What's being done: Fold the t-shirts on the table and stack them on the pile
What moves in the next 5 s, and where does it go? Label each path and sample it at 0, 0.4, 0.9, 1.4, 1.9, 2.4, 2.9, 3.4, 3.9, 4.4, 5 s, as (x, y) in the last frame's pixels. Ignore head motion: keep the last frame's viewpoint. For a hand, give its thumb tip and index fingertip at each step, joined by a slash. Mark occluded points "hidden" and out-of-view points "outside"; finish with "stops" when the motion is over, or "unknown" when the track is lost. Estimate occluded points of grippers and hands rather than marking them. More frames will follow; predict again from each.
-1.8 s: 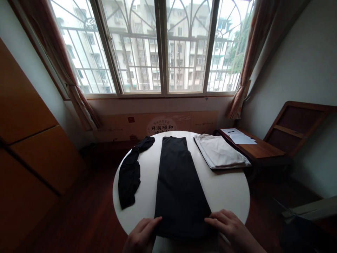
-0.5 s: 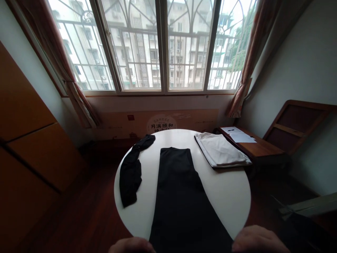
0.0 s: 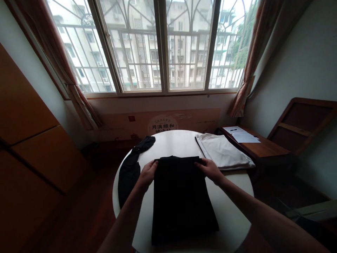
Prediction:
plain black t-shirt: (182, 198) (180, 190) (181, 185) (181, 185) (179, 184) (177, 184) (200, 195) (227, 124) (221, 145) (221, 149) (221, 149)
left hand: (161, 160)/(163, 164) (161, 154)/(162, 158) (178, 210)/(180, 191) (176, 224)/(180, 199) (151, 215)/(167, 206) (157, 202)/(162, 198) (170, 180)/(175, 179) (212, 101)/(210, 102) (216, 159)/(220, 157) (216, 175)/(221, 165) (196, 197)/(201, 184)
right hand: (194, 162)/(194, 165) (189, 156)/(192, 155) (177, 180)/(174, 169) (178, 167)/(175, 156) (212, 218)/(194, 203) (208, 211)/(193, 198) (236, 180)/(230, 180) (253, 102)/(250, 101) (248, 157)/(242, 154) (231, 148)/(226, 140) (212, 148)/(213, 142)

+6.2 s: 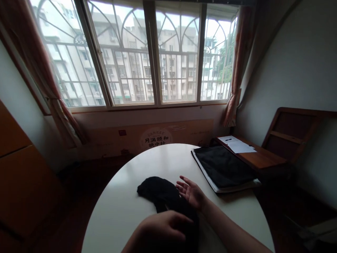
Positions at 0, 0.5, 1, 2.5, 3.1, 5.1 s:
black t-shirt with LIFE print: (171, 200) (183, 216) (186, 232) (171, 225) (183, 148) (165, 248)
left hand: (179, 237)/(189, 223) (160, 196)/(158, 185) (157, 186)/(158, 185) (164, 142)/(162, 137) (163, 102)/(160, 93) (140, 237)/(145, 219)
right hand: (184, 180)/(181, 178) (176, 198)/(175, 188) (184, 191)/(182, 192) (185, 148)/(180, 142) (202, 71)/(205, 83) (203, 192)/(189, 180)

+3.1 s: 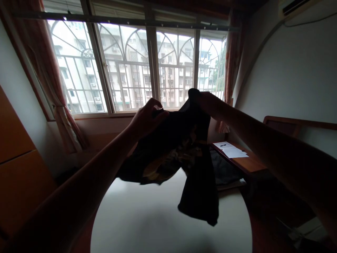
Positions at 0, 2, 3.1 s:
black t-shirt with LIFE print: (176, 148) (166, 223) (171, 232)
left hand: (163, 116)/(161, 109) (143, 222)/(146, 210) (163, 198)/(166, 197)
right hand: (190, 94)/(193, 102) (195, 188)/(184, 178) (190, 193)/(181, 190)

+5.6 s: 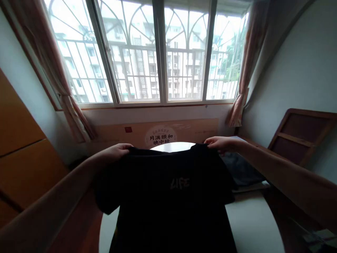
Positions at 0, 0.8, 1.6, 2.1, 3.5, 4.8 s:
black t-shirt with LIFE print: (170, 204) (173, 183) (171, 196) (170, 199) (164, 220) (158, 199)
left hand: (134, 151)/(135, 150) (147, 200)/(151, 199) (120, 220)/(122, 212) (110, 241)/(117, 228) (101, 198)/(103, 196) (139, 153)/(141, 152)
right hand: (204, 149)/(204, 148) (214, 199)/(203, 186) (219, 199)/(215, 198) (235, 226)/(218, 207) (200, 205)/(192, 194) (151, 158)/(144, 158)

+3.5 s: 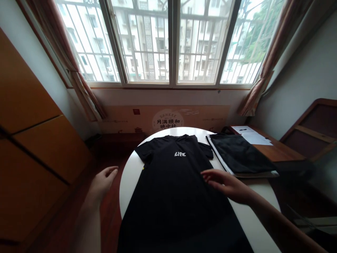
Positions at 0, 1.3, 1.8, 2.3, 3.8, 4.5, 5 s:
black t-shirt with LIFE print: (175, 193) (167, 176) (167, 176) (169, 166) (169, 166) (171, 161) (170, 161)
left hand: (116, 170)/(117, 168) (149, 134)/(150, 133) (145, 161)/(146, 152) (155, 144)/(151, 141) (197, 144)/(195, 140) stops
right hand: (209, 185)/(201, 175) (159, 140)/(152, 140) (168, 138)/(162, 137) (186, 127)/(189, 124) (206, 134)/(206, 131) (205, 143)/(202, 139) (204, 141)/(205, 137)

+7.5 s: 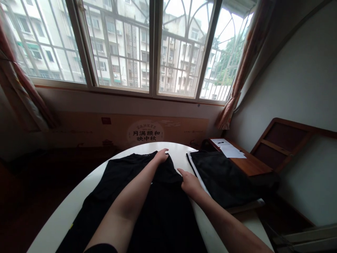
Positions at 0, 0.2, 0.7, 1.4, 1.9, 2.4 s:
black t-shirt with LIFE print: (142, 207) (144, 206) (145, 204) (142, 231) stops
left hand: (170, 154)/(169, 152) (172, 153)/(171, 153) (170, 151)/(173, 151) (177, 162)/(171, 155) (68, 245)/(78, 222) unknown
right hand: (185, 181)/(178, 168) (187, 179)/(180, 169) (179, 187)/(174, 176) (175, 212)/(175, 192) outside/(191, 220) outside

